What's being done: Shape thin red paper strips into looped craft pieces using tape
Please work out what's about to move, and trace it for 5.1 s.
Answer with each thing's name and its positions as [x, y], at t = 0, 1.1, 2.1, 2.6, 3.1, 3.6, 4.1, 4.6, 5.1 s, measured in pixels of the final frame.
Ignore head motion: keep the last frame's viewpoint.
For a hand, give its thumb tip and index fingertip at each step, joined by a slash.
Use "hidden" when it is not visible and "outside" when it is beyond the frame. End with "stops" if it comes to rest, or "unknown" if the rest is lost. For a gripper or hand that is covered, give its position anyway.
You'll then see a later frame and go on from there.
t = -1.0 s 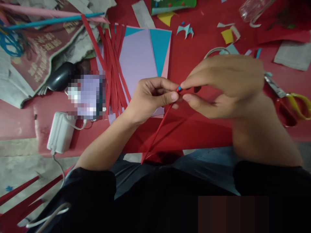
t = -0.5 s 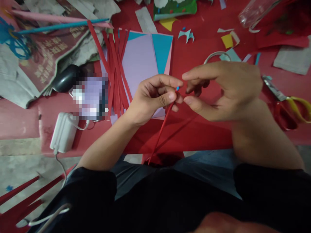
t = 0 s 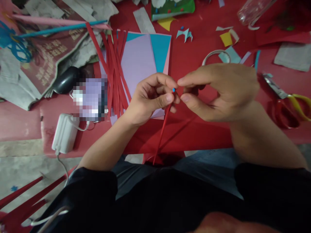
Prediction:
thin rolled red paper stick: [164, 127] [164, 128] [155, 127] [153, 128] [152, 129] [155, 128] [157, 130] stops
left hand: [179, 94]/[173, 87] [178, 99]/[173, 87] [179, 96]/[169, 92] [180, 101]/[168, 95] [182, 104]/[168, 95] [181, 101]/[167, 93] [180, 102]/[169, 95] [179, 98]/[172, 93] [178, 98]/[173, 93]
right hand: [182, 96]/[177, 88] [179, 92]/[180, 96] [182, 93]/[180, 96] [186, 97]/[182, 102] [183, 99]/[183, 100] [185, 98]/[181, 99] [183, 98]/[179, 100] [176, 97]/[182, 94] [174, 99]/[181, 95]

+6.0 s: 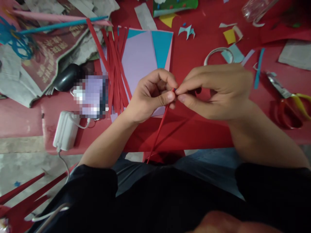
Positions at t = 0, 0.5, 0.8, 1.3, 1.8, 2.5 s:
thin rolled red paper stick: [160, 126] [156, 124] [158, 118] [180, 126] stops
white tape roll: [219, 61] [219, 61] [210, 65] hidden hidden hidden
left hand: [178, 93]/[171, 87] [175, 80]/[167, 81] [153, 61]/[149, 66] [172, 78]/[166, 59] [167, 78]/[161, 69] [168, 92]/[163, 57]
right hand: [179, 98]/[176, 101] [203, 76]/[214, 65] [197, 77]/[205, 71] [187, 89]/[178, 70] [187, 65]/[189, 49] [170, 76]/[179, 72]

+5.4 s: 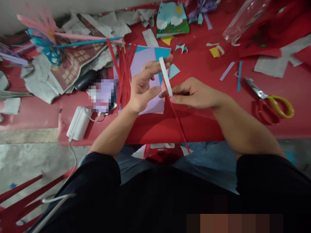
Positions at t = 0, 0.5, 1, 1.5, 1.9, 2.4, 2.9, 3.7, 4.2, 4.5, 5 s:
white tape roll: [166, 76] [168, 79] [176, 85] [179, 92] [181, 92] [186, 90] [181, 84] [177, 85] [184, 76] [188, 70] [195, 63]
right hand: [166, 104]/[166, 104] [166, 99]/[172, 101] [171, 84]/[172, 74] [173, 86]/[175, 88] [170, 89]/[177, 89] [176, 90]/[181, 90] [173, 87]/[176, 87] [171, 87]/[174, 86] [172, 88]/[176, 93] [169, 88]/[174, 94] [192, 66]/[189, 61]

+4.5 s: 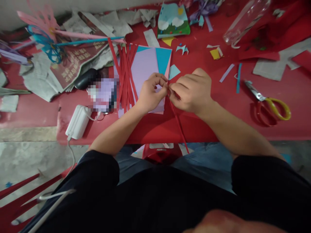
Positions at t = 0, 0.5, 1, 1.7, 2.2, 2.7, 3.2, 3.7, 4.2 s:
thin rolled red paper stick: [175, 114] [175, 114] [175, 114] [184, 101] [179, 102] [182, 104] [184, 103] [177, 104] [175, 114]
white tape roll: [189, 71] [195, 64] [192, 71] [196, 71] stops
small piece of white tape: hidden [157, 73] [151, 69] [158, 67] [159, 70] [156, 72] [157, 64] hidden hidden
left hand: [168, 88]/[166, 90] [152, 73]/[156, 72] [147, 70]/[150, 69] [160, 70]/[155, 67] [149, 65]/[150, 65] [154, 72]/[153, 55] [150, 73]/[147, 51] [164, 77]/[146, 48] [171, 87]/[161, 58]
right hand: [169, 89]/[174, 94] [192, 67]/[190, 62] [186, 77]/[186, 65] [171, 85]/[174, 88] [172, 91]/[175, 96] [173, 92]/[176, 95] [171, 88]/[173, 92] [167, 88]/[169, 89] [176, 72]/[179, 66]

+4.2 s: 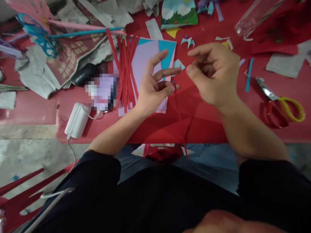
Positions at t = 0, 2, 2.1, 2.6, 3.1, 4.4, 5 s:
thin rolled red paper stick: [179, 115] [165, 122] [165, 122] [161, 117] [160, 113] [166, 120] [166, 112]
small piece of white tape: hidden [189, 103] [190, 103] [189, 90] [176, 76] [175, 73] [189, 78]
left hand: [175, 85]/[165, 51] [186, 110]/[179, 88] [186, 108]/[178, 87] [184, 93]/[173, 82] [177, 84]/[166, 81] [179, 82]/[172, 73] [179, 87]/[171, 82]
right hand: [182, 68]/[185, 61] [180, 101]/[186, 85] [177, 102]/[182, 89] [183, 69]/[188, 93] [176, 86]/[180, 83] [181, 85]/[174, 76] [189, 85]/[190, 78]

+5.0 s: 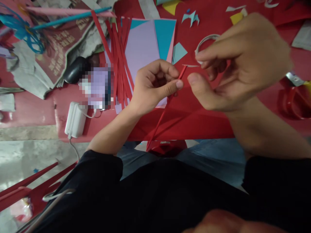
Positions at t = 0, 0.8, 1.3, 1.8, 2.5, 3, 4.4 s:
thin rolled red paper stick: [165, 108] [161, 108] [163, 111] [163, 112] [158, 112] [164, 107] [166, 113]
small piece of white tape: [190, 65] [185, 65] [190, 74] [194, 78] [183, 71] [185, 69] [176, 72]
left hand: [179, 77]/[169, 72] [181, 72]/[174, 59] [182, 79]/[175, 71] [184, 81]/[166, 83] [178, 74]/[157, 87] [177, 73]/[160, 83] [172, 80]/[173, 76]
right hand: [191, 75]/[191, 65] [187, 73]/[179, 67] [201, 75]/[192, 80] [198, 69]/[190, 68] [183, 84]/[186, 72] [185, 83]/[185, 82] [178, 77]/[178, 79]

